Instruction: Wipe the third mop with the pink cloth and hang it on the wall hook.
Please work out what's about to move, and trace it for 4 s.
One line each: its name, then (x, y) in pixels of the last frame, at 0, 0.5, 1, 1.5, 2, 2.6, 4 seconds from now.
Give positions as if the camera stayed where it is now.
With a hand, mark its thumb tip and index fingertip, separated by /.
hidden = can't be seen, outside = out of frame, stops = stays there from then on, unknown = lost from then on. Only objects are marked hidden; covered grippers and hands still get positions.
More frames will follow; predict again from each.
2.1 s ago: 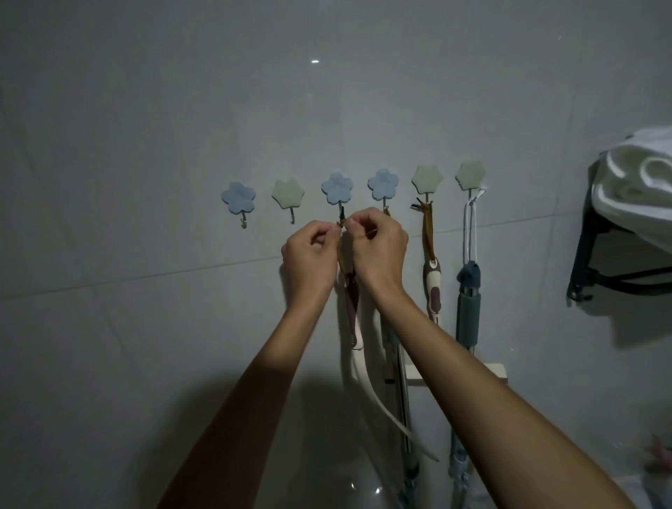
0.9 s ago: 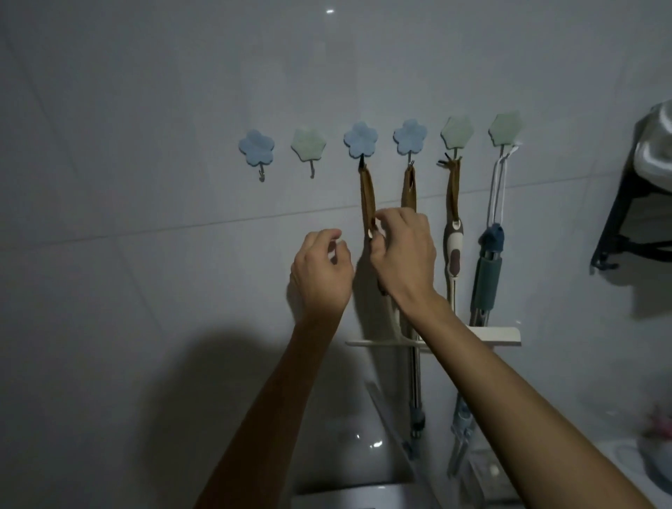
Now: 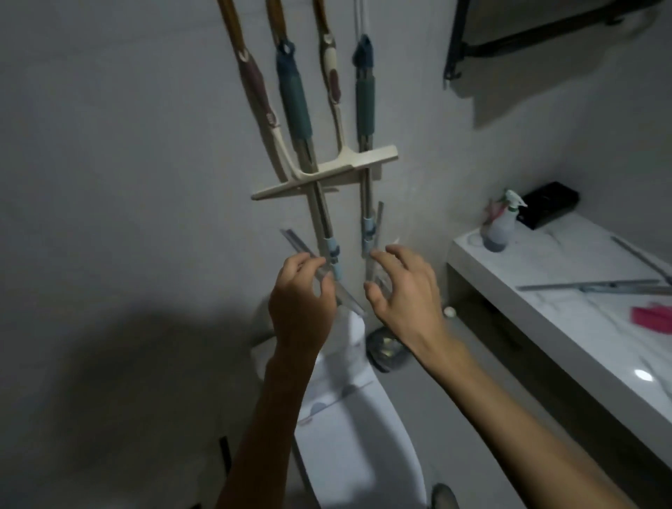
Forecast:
light blue steel squeegee mop with brown loop: (628, 284) (628, 284) (628, 284) (628, 284) (628, 284) (628, 284) (660, 298)
pink cloth: (653, 318) (653, 318) (653, 318) (653, 318) (653, 318) (653, 318) outside
left hand: (323, 279)/(321, 265) (515, 377)/(504, 361) (621, 359)/(623, 346) (658, 284)/(664, 277) outside (660, 290)/(656, 291) (671, 296)/(670, 290)
right hand: (369, 287)/(373, 254) (570, 391)/(571, 361) outside outside outside outside outside

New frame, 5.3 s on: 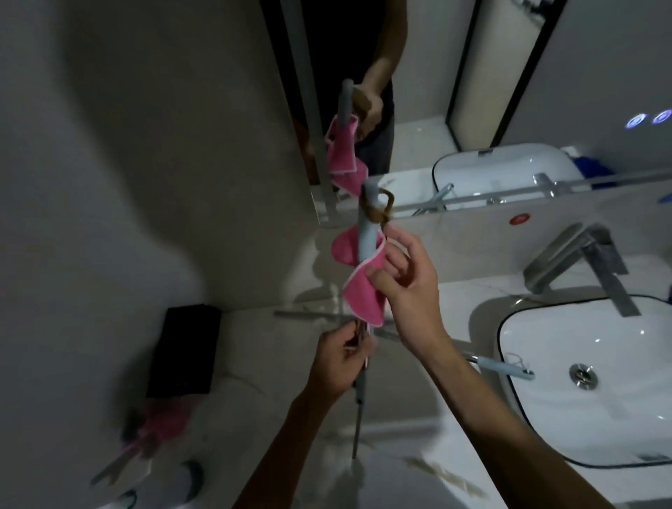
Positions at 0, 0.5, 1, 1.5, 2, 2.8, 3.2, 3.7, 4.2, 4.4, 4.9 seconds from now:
light blue steel squeegee mop with brown loop: (362, 331) (376, 334) (382, 355) (366, 373) (399, 383) (389, 392) (381, 406) (347, 417) (328, 423) (325, 419) (331, 427)
pink cloth: (362, 275) (366, 281) (368, 314) (377, 336) (419, 350) (400, 353) (395, 365) (352, 378) (310, 394) (304, 387) (309, 404)
left hand: (372, 338)/(367, 346) (385, 350)/(380, 345) (377, 376)/(382, 381) (341, 345)/(348, 326) (417, 355)/(434, 340) (367, 339)/(366, 329) (402, 342)/(411, 334) (347, 350)/(355, 337) (288, 365)/(289, 353) (283, 366)/(286, 350) (291, 389)/(296, 368)
right hand: (370, 271)/(377, 238) (365, 277)/(372, 252) (367, 317)/(375, 298) (367, 346)/(380, 336) (427, 352)/(432, 325) (399, 348)/(398, 327) (405, 356)/(391, 329) (340, 362)/(337, 355) (287, 384)/(288, 366) (277, 373)/(269, 352) (303, 394)/(286, 374)

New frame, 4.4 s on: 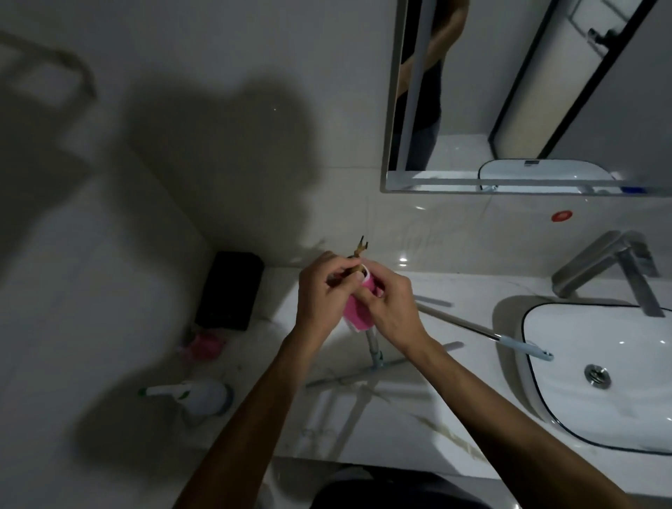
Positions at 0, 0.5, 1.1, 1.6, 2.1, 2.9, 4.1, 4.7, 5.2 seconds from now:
light blue steel squeegee mop with brown loop: (372, 338) (385, 346) (374, 358) (372, 352) (341, 363) (339, 346) (342, 343) (335, 348) (361, 325)
pink cloth: (359, 307) (370, 321) (361, 329) (363, 328) (342, 329) (352, 314) (342, 318) (340, 323) (362, 318)
left hand: (356, 275)/(361, 262) (364, 290)/(370, 274) (350, 291)/(363, 282) (357, 291)/(367, 281) (335, 292)/(344, 289) (351, 270)/(347, 255) (329, 269)/(334, 248) (321, 274)/(339, 253) (356, 279)/(367, 262)
right hand: (353, 278)/(346, 262) (369, 299)/(363, 275) (355, 295)/(347, 280) (364, 300)/(358, 271) (342, 294)/(333, 280) (349, 274)/(350, 271) (326, 292)/(327, 285) (334, 298)/(331, 304) (361, 296)/(362, 304)

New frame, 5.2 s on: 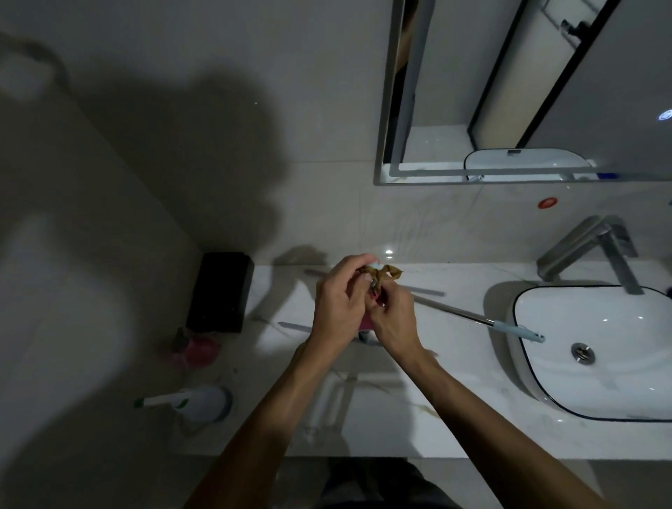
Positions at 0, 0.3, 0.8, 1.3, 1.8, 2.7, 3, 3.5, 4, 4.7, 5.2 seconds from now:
light blue steel squeegee mop with brown loop: (368, 320) (385, 313) (377, 296) (374, 288) (378, 264) (389, 251) (396, 255) (395, 244) (374, 219) (335, 210) (331, 199)
pink cloth: (368, 313) (384, 307) (376, 307) (375, 303) (382, 300) (384, 303) (397, 278) (392, 276) (386, 309) (372, 312) (378, 313)
left hand: (360, 275)/(371, 257) (381, 266)/(391, 250) (374, 273)/(376, 259) (380, 275)/(380, 263) (385, 250)/(384, 251) (386, 221)/(393, 227) (395, 234)/(398, 230) (401, 219)/(395, 218) (390, 245)/(385, 251) (362, 244)/(364, 248) (358, 254)/(358, 252)
right hand: (365, 291)/(367, 299) (377, 282)/(378, 287) (374, 290)/(372, 292) (370, 286)/(367, 291) (369, 278)/(368, 278) (379, 275)/(383, 279) (395, 241)/(389, 231) (384, 249)/(379, 241) (378, 277)/(377, 276) (376, 304)/(373, 295) (381, 283)/(373, 280)

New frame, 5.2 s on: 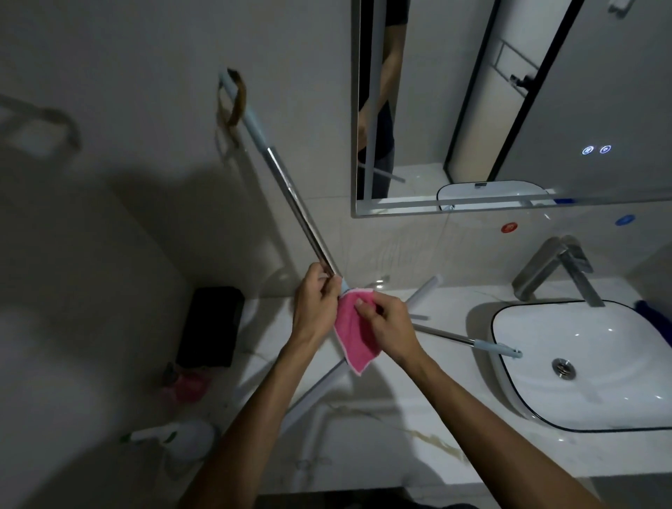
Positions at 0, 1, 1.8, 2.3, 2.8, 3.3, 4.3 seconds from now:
light blue steel squeegee mop with brown loop: (310, 229) (322, 229) (312, 228) (307, 222) (305, 234) (323, 217) (343, 225)
pink cloth: (356, 330) (359, 315) (354, 316) (351, 326) (363, 333) (367, 331) (378, 320)
left hand: (336, 276)/(335, 274) (348, 275)/(345, 277) (351, 268)/(350, 261) (337, 262)/(332, 275) (343, 283)/(334, 284) (356, 263)/(350, 275) (380, 279)/(371, 283)
right hand: (358, 301)/(351, 300) (365, 292)/(362, 279) (347, 301)/(346, 287) (353, 311)/(344, 294) (356, 305)/(358, 315) (370, 319)/(366, 321) (377, 311)/(375, 301)

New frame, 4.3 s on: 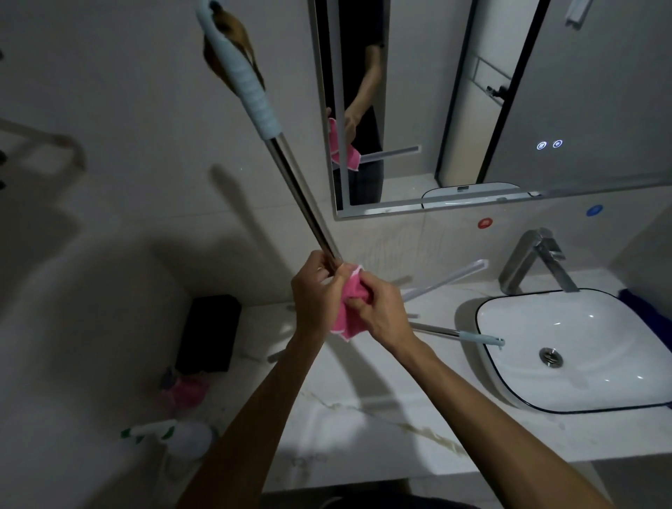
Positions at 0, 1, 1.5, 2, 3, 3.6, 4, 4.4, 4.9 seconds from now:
light blue steel squeegee mop with brown loop: (313, 218) (240, 280) (274, 272) (333, 234) (315, 278) (300, 292) (295, 260) (273, 259) (276, 254)
pink cloth: (351, 304) (418, 292) (376, 283) (361, 260) (335, 294) (327, 310) (328, 289) (324, 283) (323, 289)
left hand: (347, 264)/(339, 268) (281, 279)/(283, 291) (310, 289)/(310, 293) (351, 282)/(348, 294) (327, 295)/(330, 287) (310, 308)/(312, 301) (308, 279)/(311, 278) (288, 268)/(288, 256) (307, 283)/(310, 272)
right hand: (349, 296)/(347, 287) (432, 272)/(413, 282) (378, 275)/(376, 280) (362, 252)/(356, 257) (335, 289)/(328, 286) (322, 302)/(320, 303) (321, 273)/(322, 281) (318, 280)/(324, 289) (316, 280)/(313, 284)

